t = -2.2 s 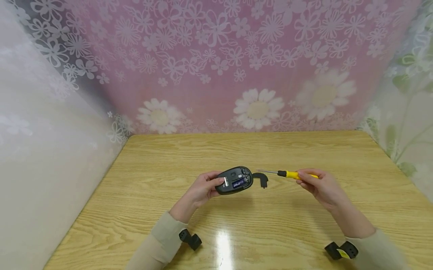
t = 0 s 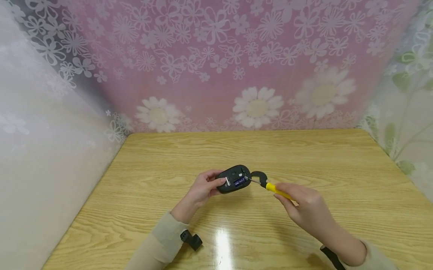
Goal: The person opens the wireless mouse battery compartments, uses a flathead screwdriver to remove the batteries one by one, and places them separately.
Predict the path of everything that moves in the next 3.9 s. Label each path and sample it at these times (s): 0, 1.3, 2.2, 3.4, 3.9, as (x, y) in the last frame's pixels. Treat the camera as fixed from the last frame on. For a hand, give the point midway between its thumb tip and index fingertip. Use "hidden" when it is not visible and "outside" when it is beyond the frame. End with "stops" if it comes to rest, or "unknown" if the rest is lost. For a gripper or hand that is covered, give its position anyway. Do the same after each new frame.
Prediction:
yellow-handled flathead screwdriver: (272, 187) (277, 181) (282, 179) (294, 175) (296, 177)
right hand: (279, 192) (288, 178) (295, 176) (303, 176) (304, 178)

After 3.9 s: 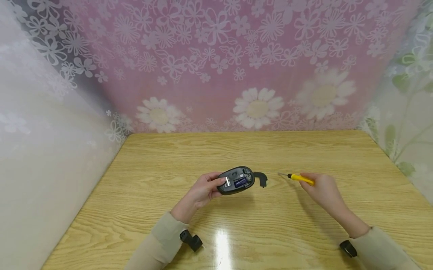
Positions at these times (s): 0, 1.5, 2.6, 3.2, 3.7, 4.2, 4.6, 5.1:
yellow-handled flathead screwdriver: (296, 177) (294, 183) (297, 186) (296, 186) (286, 187) stops
right hand: (305, 179) (308, 188) (304, 191) (303, 192) (302, 191) (301, 191) (301, 189) (294, 178)

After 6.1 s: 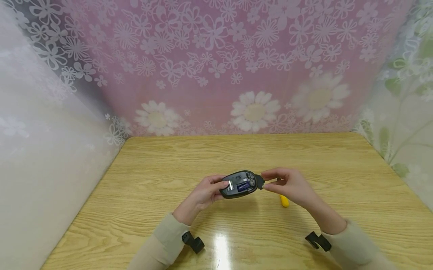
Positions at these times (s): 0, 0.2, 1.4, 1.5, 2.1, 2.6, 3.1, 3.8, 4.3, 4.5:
dark blue battery: (244, 186) (245, 187) (247, 187) (247, 187) (247, 186) (251, 183) (260, 170) (264, 161) (262, 164) (262, 166)
right hand: (266, 180) (263, 180) (255, 185) (255, 186) (256, 183) (261, 179) (270, 167) (273, 159) (271, 161) (271, 164)

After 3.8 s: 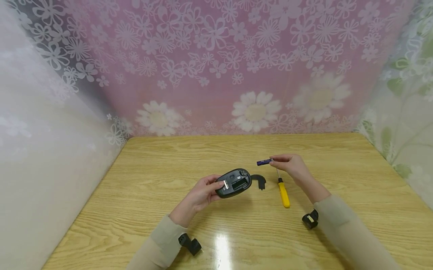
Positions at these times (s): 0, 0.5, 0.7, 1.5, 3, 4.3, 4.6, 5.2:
dark blue battery: (265, 161) (263, 164) (263, 166) (263, 169) (263, 172) stops
right hand: (274, 159) (272, 161) (272, 164) (272, 167) (272, 172) (272, 167) (272, 170) (273, 175)

